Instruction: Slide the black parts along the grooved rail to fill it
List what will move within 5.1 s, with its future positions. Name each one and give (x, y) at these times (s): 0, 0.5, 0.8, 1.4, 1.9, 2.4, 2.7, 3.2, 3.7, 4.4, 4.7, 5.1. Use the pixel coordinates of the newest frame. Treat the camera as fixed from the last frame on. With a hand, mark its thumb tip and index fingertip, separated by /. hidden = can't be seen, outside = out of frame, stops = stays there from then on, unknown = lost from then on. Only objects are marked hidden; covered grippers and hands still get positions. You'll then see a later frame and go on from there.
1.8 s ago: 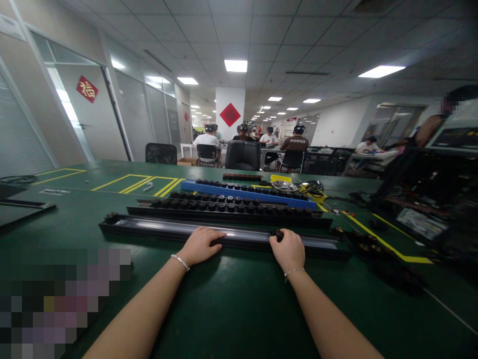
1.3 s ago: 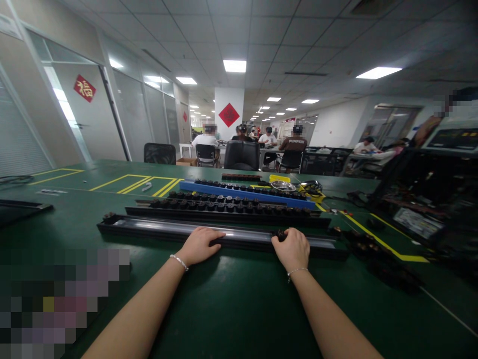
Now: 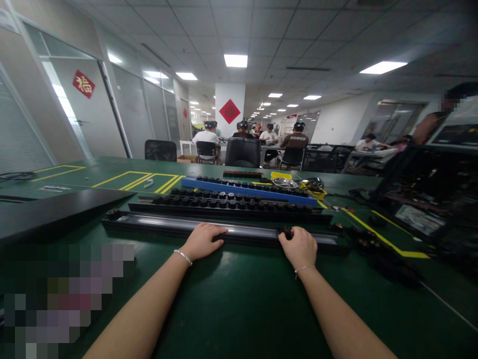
small black plastic part: (289, 233) (294, 234) (295, 233) (300, 235) (304, 235) (306, 235) (309, 235) (313, 235) (318, 236) (322, 236) stops
right hand: (285, 234)/(289, 237) (290, 235)/(294, 236) (292, 234)/(295, 237) (296, 235)/(299, 237) (299, 235)/(303, 237) (302, 235)/(305, 236) (304, 235)/(308, 236) (308, 235)/(312, 236) (311, 234)/(316, 237) (315, 235)/(321, 238) (318, 235)/(324, 237) (319, 235)/(325, 237)

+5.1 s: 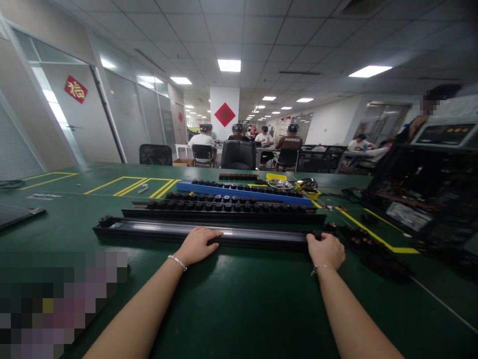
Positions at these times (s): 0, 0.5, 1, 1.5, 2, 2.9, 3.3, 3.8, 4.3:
small black plastic part: (318, 235) (321, 235) (325, 237) (328, 237) (331, 238) (335, 238) (340, 239) (344, 240) (348, 239)
right hand: (312, 235)/(318, 237) (314, 235)/(321, 237) (318, 235)/(325, 237) (320, 236)/(327, 237) (323, 236)/(330, 237) (328, 237)/(335, 238) (331, 238)/(338, 238) (336, 238)/(343, 238) (338, 238)/(345, 238)

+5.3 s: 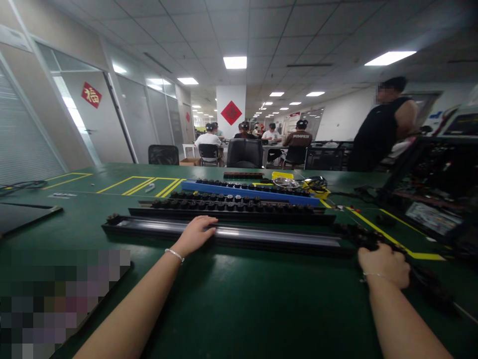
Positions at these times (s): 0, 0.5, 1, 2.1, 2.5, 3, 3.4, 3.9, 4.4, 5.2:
small black plastic part: (114, 218) (115, 218) (116, 218) (128, 218) (133, 218) (137, 218) (143, 219) (149, 220) (155, 220) (163, 222)
left hand: (215, 228)/(218, 220) (137, 213)/(122, 210) (121, 216)/(113, 219) unknown
right hand: (363, 244)/(379, 246) (352, 236)/(351, 227) (328, 235)/(320, 231) stops

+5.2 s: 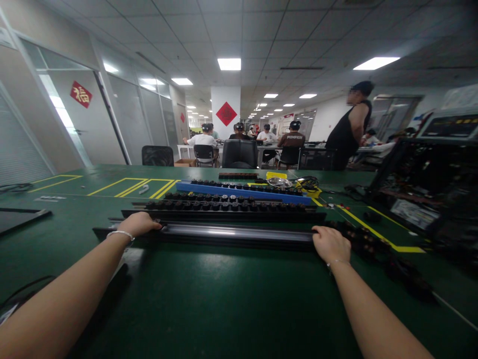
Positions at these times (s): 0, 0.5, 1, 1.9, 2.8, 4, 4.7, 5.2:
small black plastic part: (158, 222) (165, 223) (168, 223) (171, 226) (177, 226) (184, 226) (190, 227) (194, 226)
left hand: (162, 226)/(150, 230) (169, 226)/(156, 231) (171, 226)/(162, 229) (177, 224)/(168, 226) (183, 225)/(175, 227) (189, 225)/(181, 228) (193, 227)/(187, 227) (193, 228)/(190, 226)
right hand: (318, 234)/(312, 229) (319, 233)/(312, 229) (319, 234)/(312, 228) (319, 233)/(312, 229) (315, 233)/(310, 229) (303, 231)/(299, 229) (266, 244)/(268, 238) (269, 240)/(270, 238)

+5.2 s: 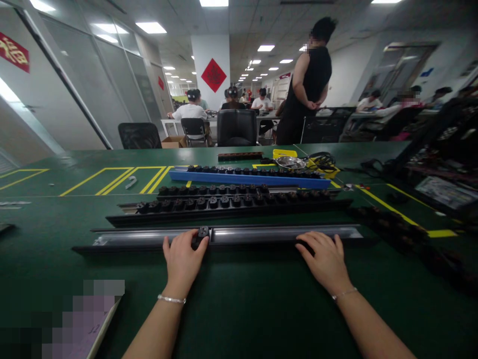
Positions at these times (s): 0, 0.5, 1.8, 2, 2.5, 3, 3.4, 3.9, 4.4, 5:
small black plastic part: (203, 234) (210, 233) (221, 234) (222, 234) (224, 235) (226, 235) (227, 235) (230, 234) (235, 233) (242, 235)
left hand: (204, 238)/(199, 234) (210, 238)/(204, 234) (215, 241)/(214, 238) (216, 242)/(216, 239) (216, 244)/(219, 239) (218, 246)/(221, 239) (218, 247)/(223, 240) (218, 248)/(224, 239) (219, 250)/(225, 236) (225, 256)/(233, 238)
right hand: (299, 245)/(297, 239) (298, 244)/(297, 242) (303, 246)/(297, 242) (302, 246)/(296, 242) (301, 246)/(296, 242) (284, 256)/(274, 241) (249, 256)/(239, 240) (242, 255)/(233, 243) (247, 254)/(238, 244) (243, 241)/(247, 228)

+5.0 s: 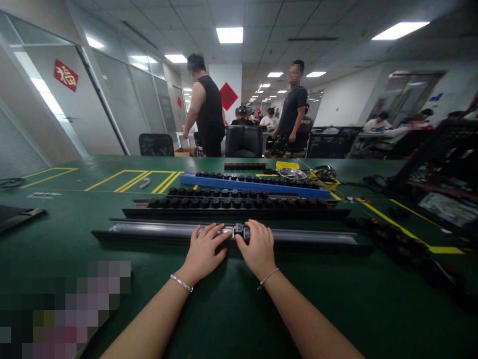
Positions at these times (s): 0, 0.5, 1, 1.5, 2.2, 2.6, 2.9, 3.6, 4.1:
small black plastic part: (240, 230) (241, 228) (250, 231) (257, 231) (268, 232) (270, 233) (272, 232) (282, 233) (285, 232)
right hand: (240, 235)/(245, 225) (240, 232)/(243, 225) (248, 232)/(251, 226) (255, 232)/(258, 225) (265, 233)/(267, 227) (268, 233)/(270, 227) (270, 233)/(272, 226) (280, 233)/(281, 228) (283, 233)/(285, 230)

